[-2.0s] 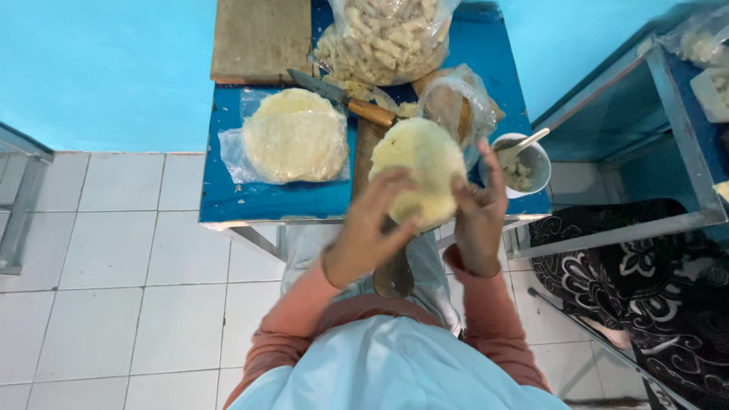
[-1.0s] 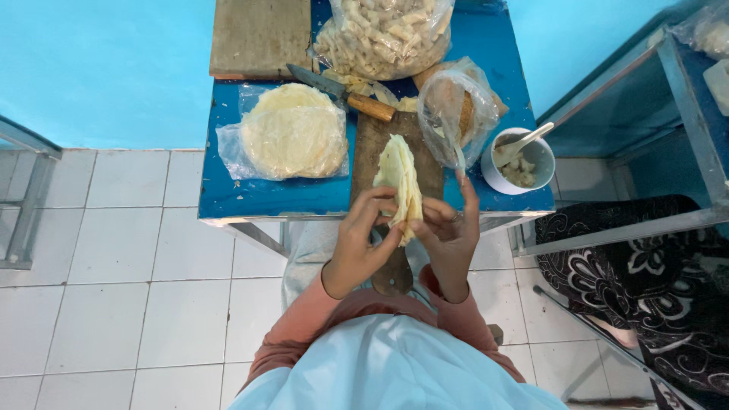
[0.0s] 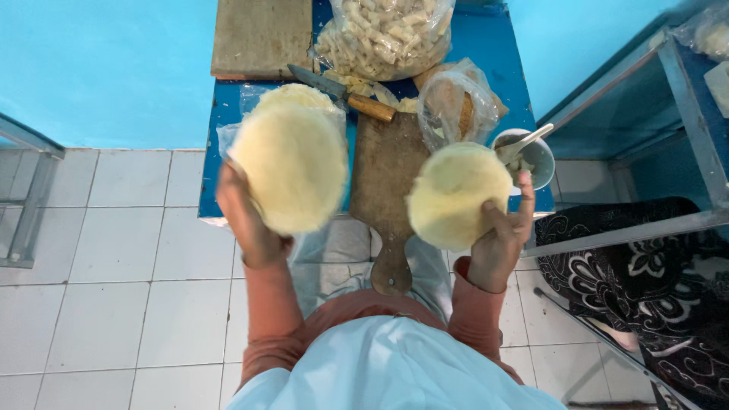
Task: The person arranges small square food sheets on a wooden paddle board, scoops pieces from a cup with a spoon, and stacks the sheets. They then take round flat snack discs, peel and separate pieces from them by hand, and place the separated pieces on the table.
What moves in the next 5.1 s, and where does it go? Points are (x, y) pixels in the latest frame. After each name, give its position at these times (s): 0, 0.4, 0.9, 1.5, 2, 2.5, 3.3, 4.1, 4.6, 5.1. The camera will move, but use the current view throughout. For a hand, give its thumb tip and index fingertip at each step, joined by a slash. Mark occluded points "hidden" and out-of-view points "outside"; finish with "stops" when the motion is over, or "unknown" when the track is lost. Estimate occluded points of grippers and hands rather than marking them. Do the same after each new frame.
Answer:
thin stack of round pastry wrappers: (459, 196) (433, 195) (407, 188) (373, 197) (399, 206) (398, 206) (392, 218) (391, 225) (377, 236) (333, 230)
thick stack of round pastry wrappers: (290, 167) (278, 135) stops
left hand: (242, 177)/(259, 159) (260, 139)/(238, 120) (408, 224)/(401, 202) (369, 197)/(361, 182) (400, 214)/(399, 203) (398, 220)/(394, 212) (379, 218)/(376, 213) (382, 231)/(377, 221) (378, 220)/(370, 211) (305, 220)/(312, 196)
right hand: (481, 207)/(518, 170) (454, 201)/(495, 171) (423, 213)/(462, 174) (392, 233)/(438, 187) (403, 233)/(442, 192) (406, 227)/(433, 186) (410, 218)/(441, 182) (399, 220)/(430, 173) (402, 217)/(422, 177) (420, 213)/(429, 182)

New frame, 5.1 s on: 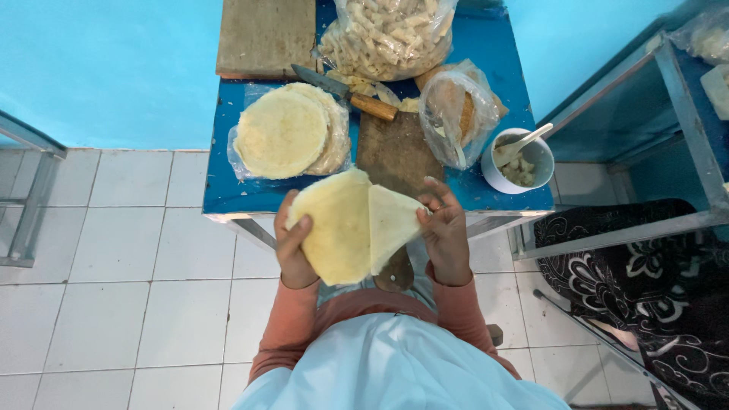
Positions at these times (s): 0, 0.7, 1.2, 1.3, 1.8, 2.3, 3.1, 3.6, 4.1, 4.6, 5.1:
thin stack of round pastry wrappers: (334, 228) (316, 156) (304, 136) (304, 136) (304, 136) (305, 132) (374, 200) (399, 218) (381, 230) (390, 233) (385, 235)
single round pastry wrapper: (394, 222) (431, 222) (415, 240) (419, 232) (400, 170) stops
left hand: (306, 217)/(313, 194) (286, 143)/(281, 131) (406, 237)/(408, 196) (402, 222)/(407, 198) (377, 193)/(382, 186) (333, 174)/(327, 154) (389, 219)/(380, 210) (363, 204)/(356, 184) (378, 229)/(373, 221) (395, 240)/(395, 236) (365, 226)/(366, 225)
right hand: (419, 212)/(429, 182) (448, 205)/(464, 165) (431, 223)/(440, 173) (434, 212)/(440, 164) (425, 197)/(423, 187) (442, 206)/(434, 196) (403, 207)/(427, 170) (433, 212)/(453, 177) (395, 234)/(417, 202) (400, 247)/(432, 201) (418, 224)/(433, 185)

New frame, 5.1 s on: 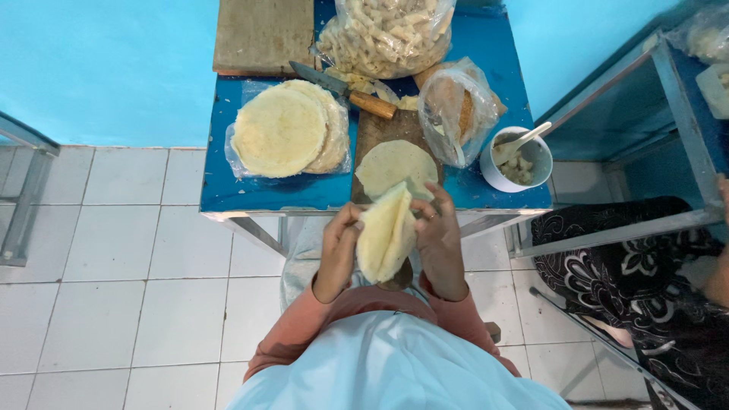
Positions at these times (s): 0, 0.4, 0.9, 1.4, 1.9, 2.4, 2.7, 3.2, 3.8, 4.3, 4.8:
thin stack of round pastry wrappers: (384, 235) (369, 240) (355, 255) (359, 260) (359, 260) (359, 260) (359, 260) (359, 260) (358, 259) (469, 291) (437, 203)
single round pastry wrapper: hidden (400, 227) (423, 223) (421, 220) (420, 257) (407, 162) (405, 167) (403, 174) stops
left hand: (364, 225)/(365, 224) (359, 230)/(359, 217) (314, 222)/(312, 198) (371, 221)/(358, 204) (405, 226)/(411, 208) (377, 192)/(377, 187) (373, 207)/(375, 202) (355, 216)/(357, 206) (352, 220)/(355, 214) (372, 239)/(377, 231) (409, 201)/(399, 179)
right hand: (417, 223)/(432, 185) (407, 228)/(425, 184) (442, 216)/(461, 173) (436, 211)/(451, 173) (427, 230)/(426, 179) (422, 195)/(422, 190) (429, 207)/(423, 200) (384, 256)/(384, 231) (351, 254)/(349, 231) (465, 275)/(459, 235) (476, 190)/(519, 161)

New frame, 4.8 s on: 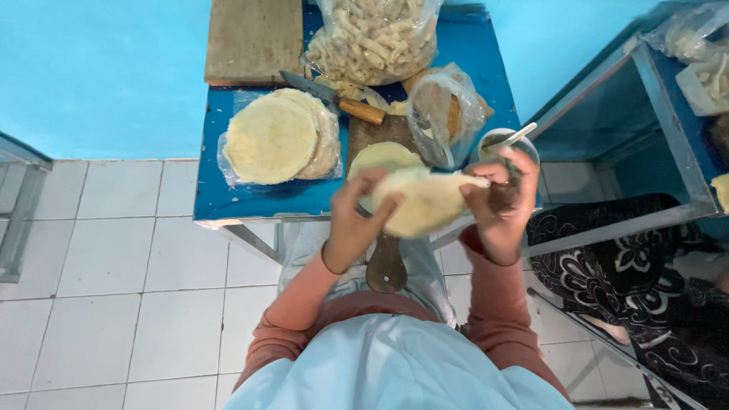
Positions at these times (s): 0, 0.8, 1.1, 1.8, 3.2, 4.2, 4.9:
thin stack of round pastry wrappers: (424, 202) (381, 214) (374, 223) (376, 220) (398, 225) (391, 208) (386, 222)
left hand: (401, 203)/(390, 182) (383, 224)/(381, 222) (362, 214)/(366, 215) (389, 251)/(396, 240) (387, 219)/(387, 221) (390, 222)/(388, 222) (382, 222)/(378, 218)
right hand: (465, 190)/(504, 160) (387, 235)/(417, 205) (376, 252)/(394, 231) (396, 248)/(427, 218) (410, 199)/(426, 155) (413, 212)/(435, 181) (403, 217)/(424, 185)

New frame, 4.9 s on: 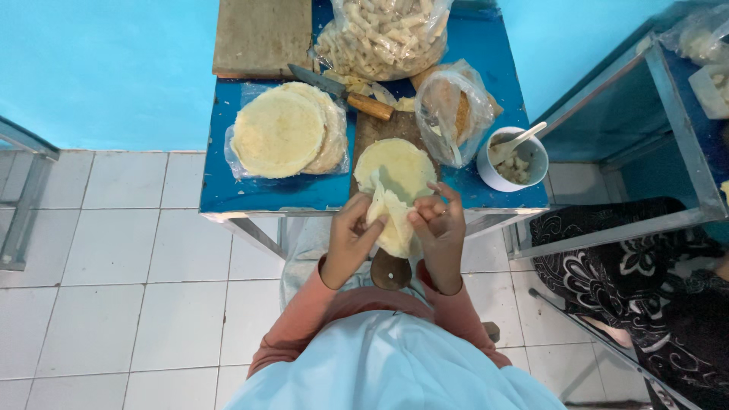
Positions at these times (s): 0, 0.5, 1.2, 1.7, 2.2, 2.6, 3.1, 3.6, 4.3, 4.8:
thin stack of round pastry wrappers: (392, 220) (400, 231) (392, 228) (376, 207) (313, 188) (273, 154) (301, 122) (298, 122) (297, 119) (380, 196)
single round pastry wrapper: hidden hidden hidden (424, 205) (456, 205) (448, 207) (436, 225) (412, 200) (394, 176) (381, 157)
left hand: (387, 220)/(384, 216) (390, 233)/(385, 223) (383, 218)/(373, 215) (353, 215)/(342, 192) (279, 168)/(272, 145) (256, 118)/(257, 102) (273, 88)/(273, 65) (390, 188)/(386, 182) (332, 151)/(326, 135) (376, 188)/(377, 180)
right hand: (408, 215)/(430, 184) (405, 227)/(431, 190) (406, 223)/(427, 184) (431, 210)/(458, 177) (473, 198)/(503, 170) (467, 206)/(492, 168) (445, 215)/(460, 176) (425, 182)/(435, 142) (420, 163)/(427, 147) (388, 206)/(408, 159)

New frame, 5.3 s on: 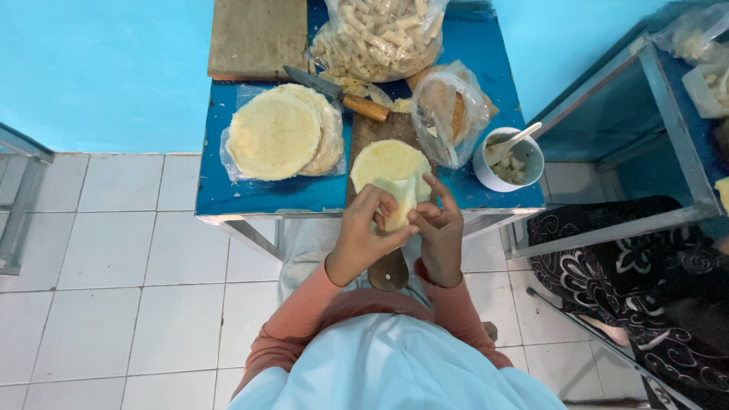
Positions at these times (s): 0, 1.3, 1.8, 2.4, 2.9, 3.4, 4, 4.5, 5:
thin stack of round pastry wrappers: (396, 203) (366, 212) (281, 141) (229, 67) (229, 67) (217, 52) (287, 99) (279, 73) (299, 38)
single round pastry wrapper: hidden (402, 199) (440, 187) (343, 152) (325, 105) (306, 71) stops
left hand: (412, 227)/(395, 209) (354, 197)/(355, 184) (271, 117)/(258, 102) (333, 132)/(346, 115) (296, 111)/(300, 105) (244, 92)/(240, 70) (282, 90)/(284, 87) (276, 78)/(274, 76) (300, 42)/(298, 33)
right hand: (407, 216)/(427, 177) (396, 205)/(420, 175) (453, 179)/(481, 158) (346, 128)/(348, 84) (344, 117)/(336, 109) (339, 121)/(331, 103) (303, 103)/(322, 70) (290, 84)/(316, 52) (313, 66)/(331, 31)

